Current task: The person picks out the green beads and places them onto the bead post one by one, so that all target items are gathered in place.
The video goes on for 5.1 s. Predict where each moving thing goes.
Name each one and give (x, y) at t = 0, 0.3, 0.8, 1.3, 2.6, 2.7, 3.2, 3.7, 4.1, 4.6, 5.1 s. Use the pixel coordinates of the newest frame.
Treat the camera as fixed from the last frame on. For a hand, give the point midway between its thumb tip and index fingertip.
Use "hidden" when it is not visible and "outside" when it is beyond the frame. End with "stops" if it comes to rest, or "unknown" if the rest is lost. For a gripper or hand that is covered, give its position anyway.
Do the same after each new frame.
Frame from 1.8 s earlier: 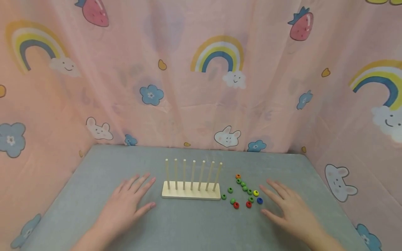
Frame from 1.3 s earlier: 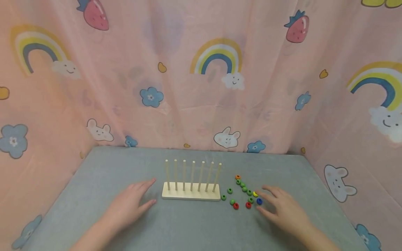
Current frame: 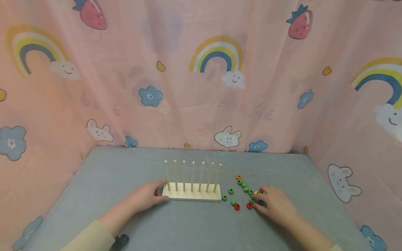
green bead: (252, 201) (252, 200) (252, 199) (250, 193) (226, 163) (225, 163) (221, 163) (219, 168) (217, 177) (214, 188) (214, 190)
right hand: (257, 202) (257, 202) (258, 200) (256, 195) (232, 165) (231, 164) (227, 164) (225, 169) (223, 179) (220, 188) (219, 191)

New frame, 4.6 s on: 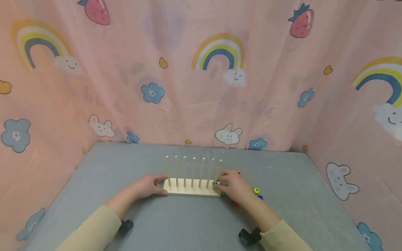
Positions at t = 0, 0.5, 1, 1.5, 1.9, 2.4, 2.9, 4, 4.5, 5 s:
green bead: (232, 199) (232, 199) (232, 199) (232, 199) (232, 199) (233, 197) (233, 192) (229, 163) (220, 158) (221, 160)
right hand: (220, 185) (219, 187) (226, 185) (239, 192) (238, 198) (237, 200) (237, 194) (233, 164) (225, 159) (225, 160)

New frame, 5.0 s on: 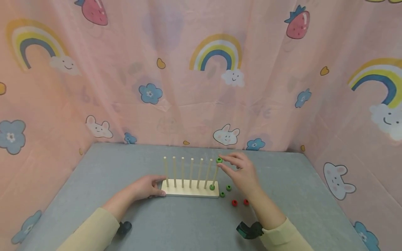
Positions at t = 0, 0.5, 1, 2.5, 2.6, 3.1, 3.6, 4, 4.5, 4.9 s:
green bead: (219, 160) (218, 164) (216, 173) (213, 185) stops
green bead: (222, 195) (222, 195) (222, 195) (222, 195) (222, 195) (221, 193) (222, 192) (223, 185) (224, 173) (225, 163)
right hand: (223, 161) (223, 164) (221, 175) (225, 189) (227, 190) (227, 194) (227, 194) (228, 189) (229, 174) (230, 165)

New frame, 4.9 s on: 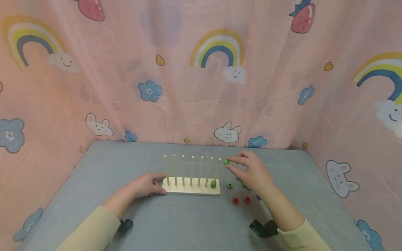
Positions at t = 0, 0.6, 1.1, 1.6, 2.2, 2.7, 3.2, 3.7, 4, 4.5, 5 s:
green bead: (226, 162) (222, 158) (220, 159) (218, 166) (215, 176) (213, 181) stops
right hand: (231, 163) (227, 160) (225, 160) (224, 167) (220, 179) (219, 182) (223, 178) (234, 177) (236, 180) (234, 187) (234, 187)

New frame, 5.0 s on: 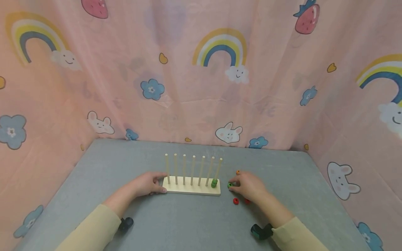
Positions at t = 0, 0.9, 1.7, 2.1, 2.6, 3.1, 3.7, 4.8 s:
green bead: (230, 185) (230, 174) (226, 160) (223, 159) (221, 159) (218, 168) (215, 178) (216, 179)
right hand: (235, 187) (235, 175) (231, 162) (228, 160) (225, 160) (224, 169) (220, 180) (235, 177)

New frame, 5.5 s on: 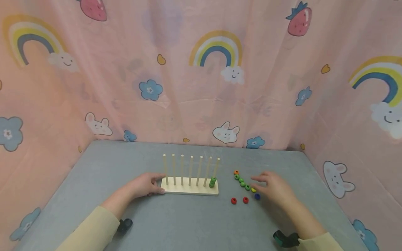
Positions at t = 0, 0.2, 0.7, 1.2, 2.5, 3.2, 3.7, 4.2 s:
green bead: (247, 188) (247, 188) (247, 186) (247, 184) (231, 165) (222, 157) (218, 157) (218, 159)
right hand: (255, 182) (254, 185) (252, 189) (253, 187) (236, 166) (227, 159) (223, 158) (222, 159)

